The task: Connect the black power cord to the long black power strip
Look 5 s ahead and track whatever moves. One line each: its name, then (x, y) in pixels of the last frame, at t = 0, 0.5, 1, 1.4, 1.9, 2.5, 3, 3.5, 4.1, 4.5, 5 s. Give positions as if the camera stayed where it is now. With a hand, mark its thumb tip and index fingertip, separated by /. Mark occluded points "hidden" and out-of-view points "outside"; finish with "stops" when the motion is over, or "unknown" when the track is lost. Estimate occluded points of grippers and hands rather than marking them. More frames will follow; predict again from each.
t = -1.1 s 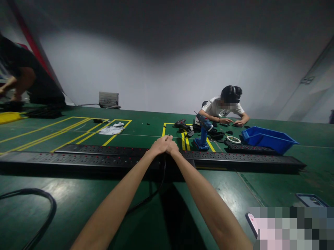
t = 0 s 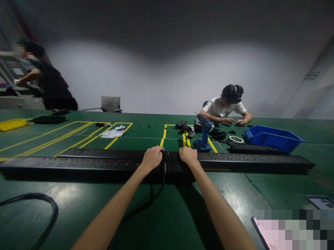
right hand: (182, 148)/(183, 152) (181, 148)/(181, 151) (180, 147)/(176, 147) (173, 154)/(168, 148) (168, 159)/(166, 149) (168, 156)/(164, 151) (168, 158)/(163, 152) (166, 153)/(164, 152) (166, 161)/(163, 151) (164, 158)/(162, 151) (165, 154)/(163, 151)

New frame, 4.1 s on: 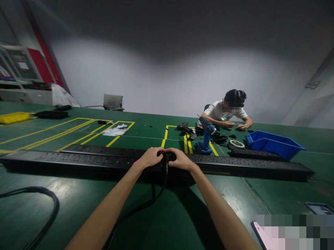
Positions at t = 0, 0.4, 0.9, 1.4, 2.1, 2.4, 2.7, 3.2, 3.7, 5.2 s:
right hand: (168, 161)/(165, 151) (166, 159)/(164, 151) (167, 154)/(165, 152) (170, 161)/(165, 151) (171, 155)/(166, 152) (167, 155)/(165, 152) (170, 157)/(166, 152) (170, 159)/(166, 151) (168, 153)/(164, 152) (167, 157)/(168, 152)

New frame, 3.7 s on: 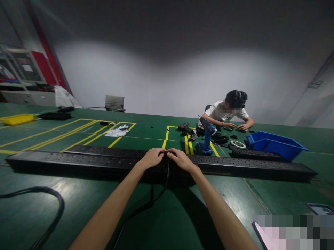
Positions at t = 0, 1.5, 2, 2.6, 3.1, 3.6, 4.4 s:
black power cord with plug: (160, 194) (162, 195) (161, 195) (160, 195) (159, 194) (159, 194) (155, 190)
right hand: (169, 154)/(166, 152) (168, 157)/(169, 153) (170, 162)/(167, 152) (171, 160)/(167, 152) (170, 158)/(167, 153) (169, 154)/(167, 152) (168, 155)/(167, 150)

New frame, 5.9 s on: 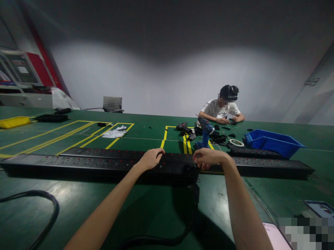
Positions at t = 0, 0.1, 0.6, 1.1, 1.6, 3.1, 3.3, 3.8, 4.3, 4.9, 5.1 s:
black power cord with plug: (193, 219) (193, 219) (193, 219) (193, 219) (193, 219) (193, 219) (183, 211) (148, 192) (150, 191) (152, 191) (153, 192)
left hand: (162, 154)/(165, 153) (162, 154)/(165, 153) (165, 153)/(165, 151) (163, 152)/(161, 152) (159, 151)/(156, 152) (196, 199)/(198, 198) (193, 188)/(198, 185) (167, 153)/(169, 147) stops
right hand: (197, 163)/(194, 162) (203, 153)/(202, 154) (209, 150)/(211, 156) (208, 150)/(208, 155) (203, 150)/(204, 154) stops

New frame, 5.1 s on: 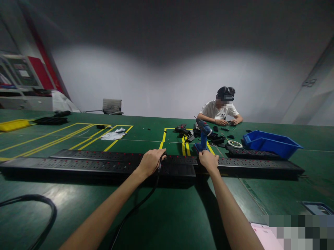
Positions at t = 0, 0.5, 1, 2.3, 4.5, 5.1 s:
black power cord with plug: (150, 194) (148, 194) (153, 195) (154, 195) (155, 196) (160, 197)
left hand: (165, 155)/(167, 149) (163, 155)/(165, 150) (163, 156)/(167, 151) (161, 157)/(168, 152) (175, 146)/(170, 147) (176, 149)/(171, 148)

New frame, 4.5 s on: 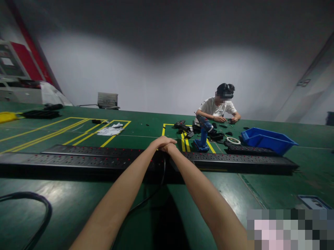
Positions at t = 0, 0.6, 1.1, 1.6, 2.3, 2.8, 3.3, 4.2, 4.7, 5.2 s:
left hand: (176, 143)/(171, 144) (177, 145)/(171, 144) (169, 137)/(168, 141) (161, 151)/(165, 151) stops

